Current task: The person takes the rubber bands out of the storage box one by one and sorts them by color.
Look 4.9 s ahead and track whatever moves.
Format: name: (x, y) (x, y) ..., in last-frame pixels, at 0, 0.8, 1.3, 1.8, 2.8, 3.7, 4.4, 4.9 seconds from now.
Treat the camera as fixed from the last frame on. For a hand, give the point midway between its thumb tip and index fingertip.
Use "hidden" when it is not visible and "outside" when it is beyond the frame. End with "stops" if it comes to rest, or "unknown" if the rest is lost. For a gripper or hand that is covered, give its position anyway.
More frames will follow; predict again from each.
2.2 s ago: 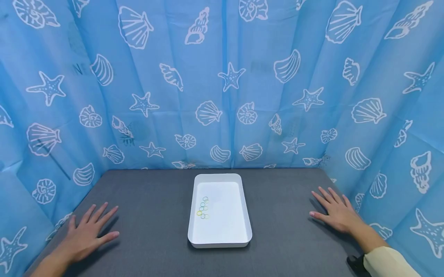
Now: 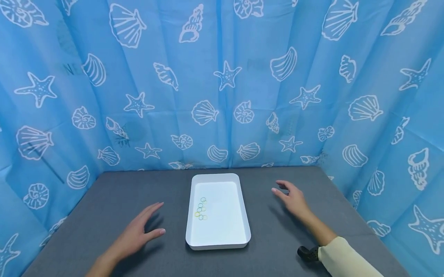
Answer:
left hand: (169, 216) (187, 210) (192, 210) (194, 210) (195, 213) stops
right hand: (279, 185) (254, 178) (235, 180) (219, 186) (208, 198) (208, 201) stops

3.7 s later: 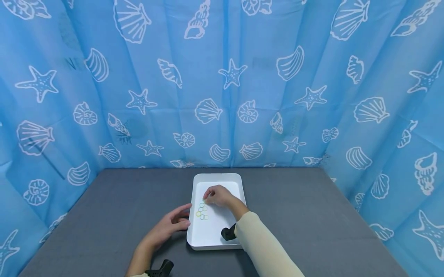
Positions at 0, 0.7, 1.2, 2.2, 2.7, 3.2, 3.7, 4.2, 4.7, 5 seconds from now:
yellow rubber band: (206, 204) (206, 203) (207, 203) (217, 192) (233, 185) (246, 190) (253, 192) stops
right hand: (210, 201) (210, 201) (211, 202) (221, 191) (237, 184) (251, 187) (258, 190) stops

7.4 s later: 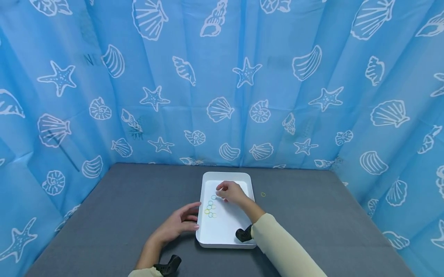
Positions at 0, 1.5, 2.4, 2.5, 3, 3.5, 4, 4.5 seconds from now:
green rubber band: (214, 197) (215, 199) (221, 188) (223, 187) (234, 182) (250, 183) (260, 187) (265, 193)
right hand: (221, 192) (220, 200) (226, 188) (228, 185) (239, 180) (255, 180) (266, 186) (271, 191)

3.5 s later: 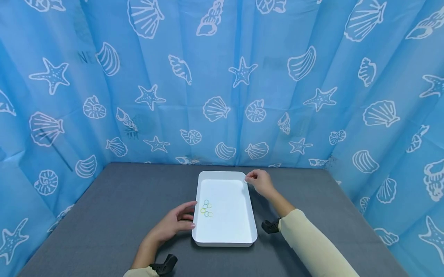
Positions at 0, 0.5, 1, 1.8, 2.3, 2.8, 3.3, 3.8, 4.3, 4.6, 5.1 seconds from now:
green rubber band: (246, 182) (256, 186) (261, 191) (264, 194) stops
right hand: (250, 179) (261, 184) (267, 189) (270, 192) (270, 190) (265, 183) (255, 176) (242, 178) (239, 179) (235, 179) (225, 184)

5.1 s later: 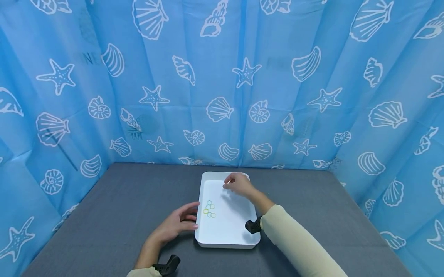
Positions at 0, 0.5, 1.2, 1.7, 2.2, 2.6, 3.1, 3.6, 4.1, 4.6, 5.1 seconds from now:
green rubber band: (210, 202) (210, 202) (210, 202) (210, 204) (211, 206) (213, 201) (218, 194) (227, 187) (239, 187) (249, 190) (258, 194)
right hand: (229, 185) (220, 194) (213, 201) (214, 204) (215, 205) (218, 199) (222, 192) (232, 185) (243, 186) (254, 189) (262, 193)

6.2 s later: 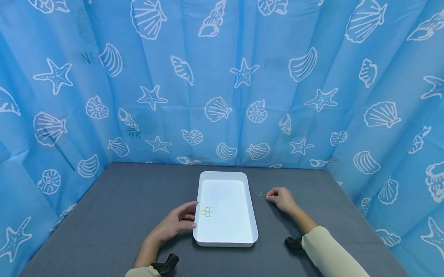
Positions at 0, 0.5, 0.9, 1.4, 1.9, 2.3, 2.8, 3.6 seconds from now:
right hand: (272, 198) (271, 197) (272, 197) (273, 196) (269, 190) (262, 184) (250, 180) (235, 180)

